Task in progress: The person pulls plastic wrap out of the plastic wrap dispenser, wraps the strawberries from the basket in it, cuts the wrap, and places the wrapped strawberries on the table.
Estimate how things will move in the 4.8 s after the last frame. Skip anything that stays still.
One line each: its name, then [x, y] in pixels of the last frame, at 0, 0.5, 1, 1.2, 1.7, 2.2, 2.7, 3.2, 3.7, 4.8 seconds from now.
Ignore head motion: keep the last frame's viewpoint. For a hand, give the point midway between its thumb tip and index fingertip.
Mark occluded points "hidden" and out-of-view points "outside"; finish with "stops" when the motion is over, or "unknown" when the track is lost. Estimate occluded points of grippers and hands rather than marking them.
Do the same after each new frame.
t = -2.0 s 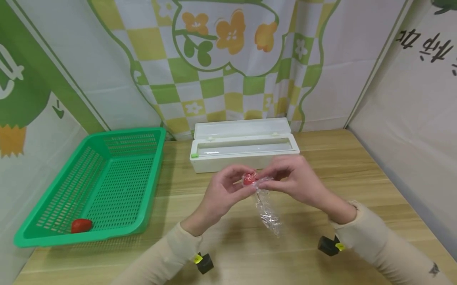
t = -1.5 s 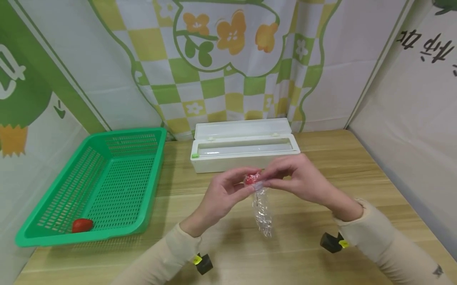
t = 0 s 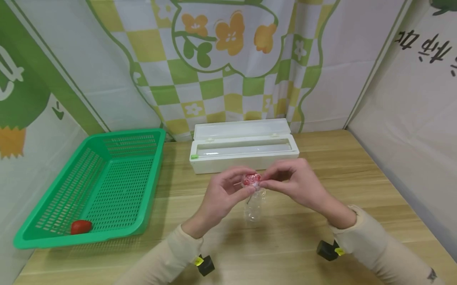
strawberry in plastic wrap: [251, 180] [254, 181] [252, 184] [252, 184] [252, 184] [247, 181] [246, 178] [241, 181] [247, 192] [244, 188]
left hand: [249, 180] [250, 180] [249, 181] [248, 182] [247, 181] [242, 176] [240, 173] [239, 178] [246, 189] [249, 186]
right hand: [255, 181] [252, 179] [250, 182] [250, 184] [252, 183] [252, 194] [237, 207] [244, 197] [249, 191] [248, 186]

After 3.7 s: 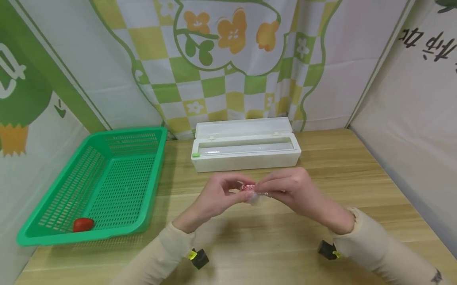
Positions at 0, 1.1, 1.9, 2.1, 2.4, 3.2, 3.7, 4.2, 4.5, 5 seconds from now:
strawberry in plastic wrap: [249, 191] [246, 187] [246, 182] [247, 183] [248, 182] stops
left hand: [248, 188] [251, 185] [251, 183] [251, 182] [250, 182] [250, 179] [247, 176] [249, 176] [246, 174] [245, 173]
right hand: [251, 190] [250, 184] [249, 183] [250, 181] [251, 178] [255, 172] [254, 177] stops

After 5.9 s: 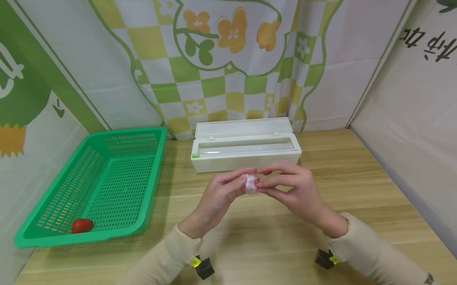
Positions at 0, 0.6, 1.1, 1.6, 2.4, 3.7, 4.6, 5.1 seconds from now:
strawberry in plastic wrap: [252, 184] [251, 184] [253, 181] [255, 181] [256, 188] [275, 173] [320, 155] [331, 162]
left hand: [246, 173] [240, 175] [246, 179] [247, 182] [249, 186] [233, 169] [210, 166] [209, 167]
right hand: [253, 187] [251, 185] [254, 183] [251, 182] [251, 188] [269, 173] [312, 154] [323, 161]

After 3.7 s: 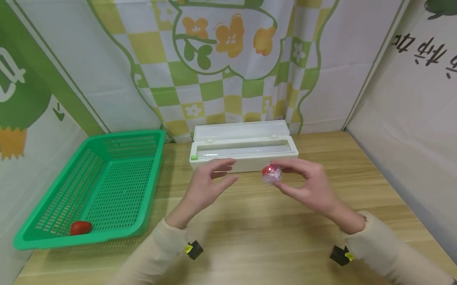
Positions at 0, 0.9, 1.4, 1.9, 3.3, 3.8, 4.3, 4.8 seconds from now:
strawberry in plastic wrap: [271, 173] [316, 156] [327, 163] [327, 168] [327, 169] stops
left hand: [231, 170] [208, 168] stops
right hand: [266, 173] [308, 155] [319, 162] [318, 167] [318, 167] [317, 167] [319, 161] [311, 146]

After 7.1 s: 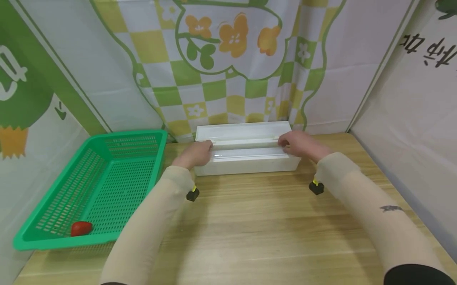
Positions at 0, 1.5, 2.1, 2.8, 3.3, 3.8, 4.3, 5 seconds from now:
clear plastic wrap sheet: [246, 150] [245, 148] [246, 146] [246, 139] [245, 133] [244, 125] [243, 111] [243, 93]
left hand: [206, 150] [202, 149] [202, 145] [199, 134] [196, 123] [193, 107] [186, 83] [177, 45]
right hand: [274, 148] [275, 145] [275, 137] [278, 128] [279, 118] [283, 104] [285, 80] [295, 44]

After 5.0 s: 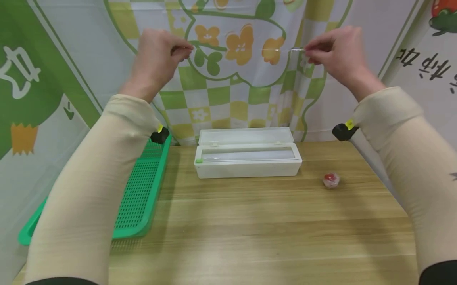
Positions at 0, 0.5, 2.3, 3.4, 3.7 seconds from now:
clear plastic wrap sheet: [248, 99] [249, 93] [262, 153] [258, 210] [254, 214]
left hand: [188, 52] [185, 39] [170, 164] [190, 273] [192, 276]
right hand: [298, 54] [305, 41] [354, 148] [336, 245] [324, 250]

